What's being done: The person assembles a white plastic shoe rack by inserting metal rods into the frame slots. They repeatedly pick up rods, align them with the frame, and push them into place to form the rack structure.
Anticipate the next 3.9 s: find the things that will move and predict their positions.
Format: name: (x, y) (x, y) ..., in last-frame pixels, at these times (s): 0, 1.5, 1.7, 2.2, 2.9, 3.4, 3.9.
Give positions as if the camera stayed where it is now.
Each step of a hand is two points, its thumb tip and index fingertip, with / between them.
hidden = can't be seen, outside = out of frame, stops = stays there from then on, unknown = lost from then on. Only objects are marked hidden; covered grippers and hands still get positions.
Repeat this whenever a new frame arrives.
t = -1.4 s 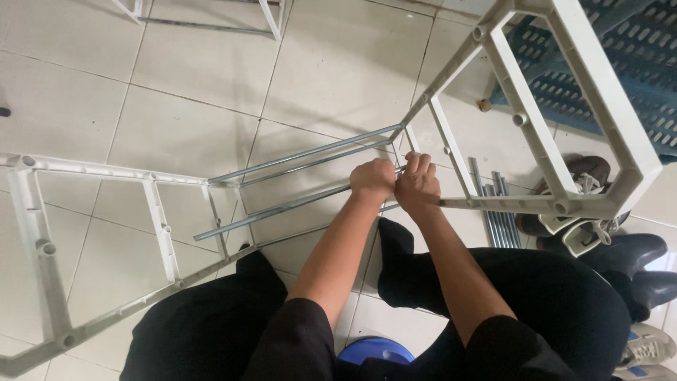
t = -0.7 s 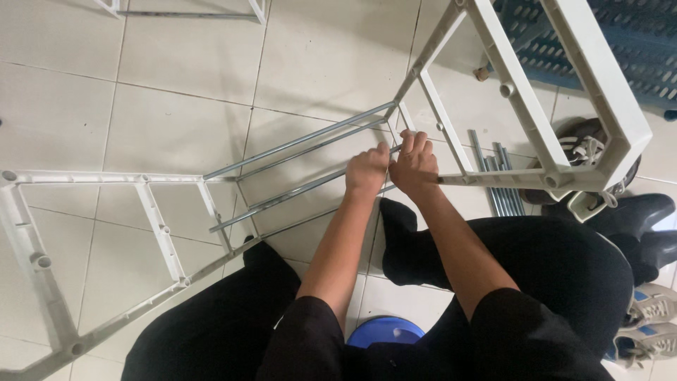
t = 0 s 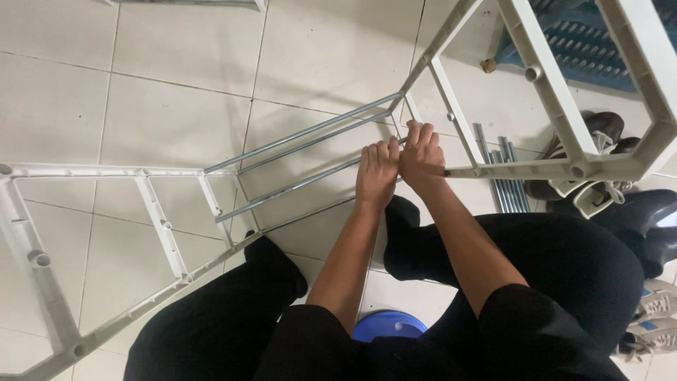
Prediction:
white plastic shoe rack frame: (307, 180) (307, 182) (307, 182) (308, 180) (320, 176) (334, 143) (334, 143)
silver metal rod: (312, 179) (312, 179) (312, 187) (291, 197) (295, 211) (303, 189) (485, 204)
left hand: (387, 160)/(390, 137) (395, 153)/(395, 143) (397, 147)/(394, 149) (371, 156)/(353, 173) (365, 184)/(361, 181) (289, 193)/(281, 186) (340, 195)/(320, 199)
right hand: (400, 149)/(414, 122) (396, 157)/(413, 117) (399, 155)/(413, 117) (398, 156)/(414, 117) (394, 160)/(389, 133) (385, 174)/(400, 166) (586, 208)/(621, 198)

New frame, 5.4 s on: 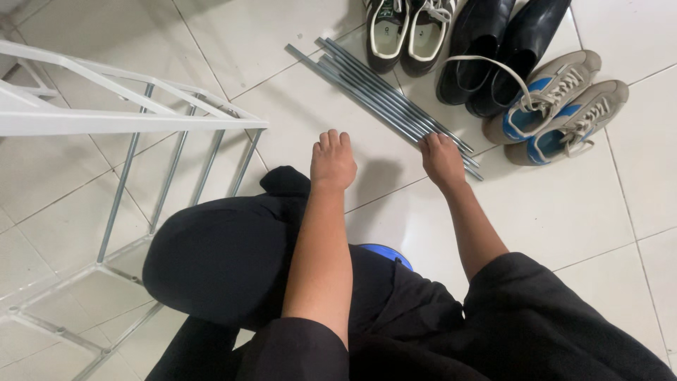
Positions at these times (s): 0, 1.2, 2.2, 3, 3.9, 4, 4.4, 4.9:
white plastic shoe rack frame: (148, 196) (148, 196) (148, 196) (156, 208) (110, 251) (54, 261) (44, 285) (83, 277)
silver metal rod: (125, 173) (125, 173) (125, 173) (125, 173) (73, 181) (8, 181) outside (64, 189)
left hand: (343, 157)/(342, 144) (355, 164)/(349, 149) (97, 326)/(92, 323) (159, 285)/(142, 285) (3, 327)/(14, 337) outside outside outside
right hand: (420, 142)/(427, 142) (415, 142)/(418, 135) (140, 216)/(149, 211) (152, 207)/(126, 185) (33, 230)/(20, 238) outside outside outside

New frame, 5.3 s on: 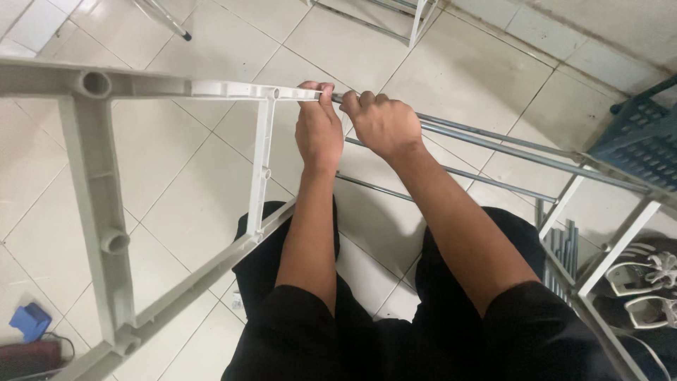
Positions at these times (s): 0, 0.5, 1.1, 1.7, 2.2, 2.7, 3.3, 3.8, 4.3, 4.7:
white plastic shoe rack frame: (418, 180) (412, 192) (418, 187) (428, 189) (428, 191) (421, 190) (424, 189) (427, 193) (421, 198) (432, 197)
silver metal rod: (487, 144) (485, 165) (486, 127) (496, 148) (496, 153) (488, 150) (484, 154) (493, 157) (483, 168) (498, 162)
left hand: (327, 87)/(316, 82) (338, 96)/(328, 93) (328, 96)/(326, 100) (337, 106)/(333, 111) (340, 111)/(334, 110) (333, 108)/(328, 109) (335, 111)/(331, 112) (329, 112)/(327, 117) (337, 113)/(333, 116) (336, 113)/(333, 115)
right hand: (349, 108)/(362, 105) (352, 103)/(367, 126) (351, 114)/(365, 110) (357, 128)/(354, 116) (342, 121)/(351, 129) (351, 127)/(352, 121) (341, 118)/(356, 136) (346, 130)/(352, 129) (355, 133)/(352, 127) (353, 130)/(355, 125)

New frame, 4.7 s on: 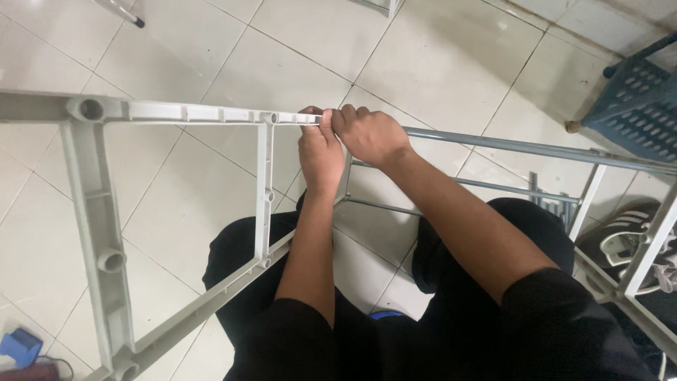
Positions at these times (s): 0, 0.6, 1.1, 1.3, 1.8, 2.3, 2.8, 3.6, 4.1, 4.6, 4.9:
white plastic shoe rack frame: (434, 190) (436, 194) (428, 188) (422, 185) (425, 189) (418, 183) (390, 165) (402, 176) (405, 168) (399, 185) (402, 188)
silver metal rod: (497, 144) (499, 148) (485, 151) (467, 162) (475, 164) (464, 156) (400, 110) (397, 142) (384, 148) (388, 174) (388, 175)
left hand: (327, 111)/(323, 113) (332, 115)/(330, 116) (329, 116)/(327, 115) (328, 114)/(320, 109) (323, 111)/(318, 108) (312, 113)/(311, 112) (248, 122)/(249, 121) (380, 160)/(370, 138) (415, 139)/(402, 138) (423, 162)/(410, 162) (438, 159)/(424, 156)
right hand: (346, 127)/(348, 121) (330, 121)/(338, 130) (344, 132)/(348, 128) (337, 125)/(346, 123) (331, 125)/(348, 129) (343, 138)/(353, 119) (438, 120)/(475, 116) (426, 143)/(461, 132) (476, 131)/(488, 110) (477, 148)/(492, 121) (474, 144)/(480, 130)

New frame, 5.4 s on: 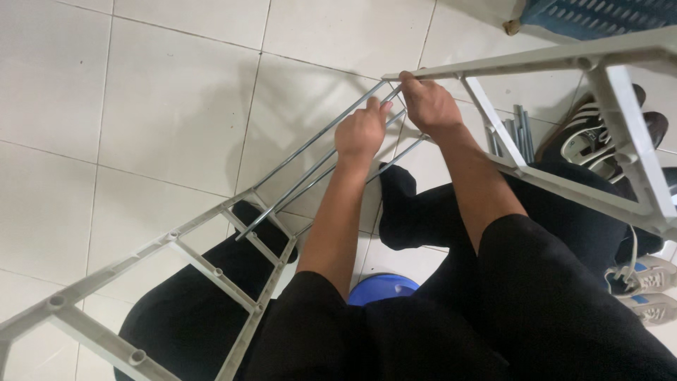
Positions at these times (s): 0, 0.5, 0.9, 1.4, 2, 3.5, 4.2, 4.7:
left hand: (388, 104)/(373, 112) (385, 104)/(377, 118) (378, 104)/(369, 110) (379, 100)/(364, 105) (379, 101)/(367, 102) (384, 91)/(376, 106) (388, 95)/(376, 97) (384, 93)/(369, 118)
right hand: (404, 89)/(403, 75) (410, 87)/(401, 76) (402, 80)/(399, 69) (385, 89)/(390, 80) (386, 87)/(392, 80) (389, 89)/(392, 80) (388, 85)/(393, 77) (396, 78)/(402, 73)

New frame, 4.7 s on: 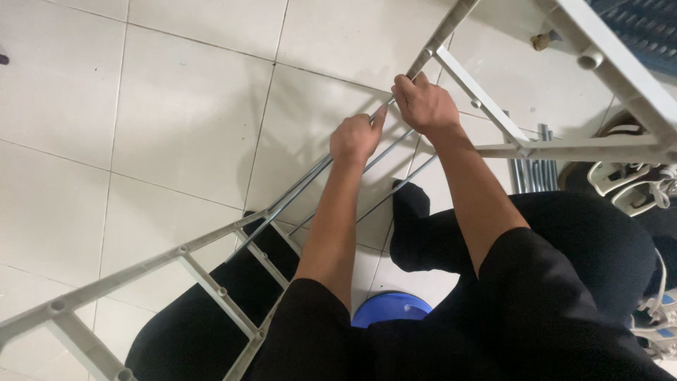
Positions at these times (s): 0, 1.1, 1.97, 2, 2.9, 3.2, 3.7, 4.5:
white plastic shoe rack frame: (349, 185) (333, 182) (350, 170) stops
silver metal rod: (313, 178) (317, 156) (515, 173) (538, 173) (620, 260) (568, 248) hidden hidden
left hand: (385, 105)/(371, 129) (383, 126)/(377, 102) (487, 177)/(481, 167) (515, 180)/(512, 168) (623, 264)/(643, 256) (534, 231)/(552, 216) (503, 225)/(513, 212) (571, 239)/(570, 229)
right hand: (397, 89)/(402, 85) (395, 126)/(397, 113) (597, 194)/(642, 193) (626, 198)/(674, 200) (635, 298)/(644, 313) (576, 283)/(577, 288) (539, 260)/(543, 259) (559, 230)/(576, 224)

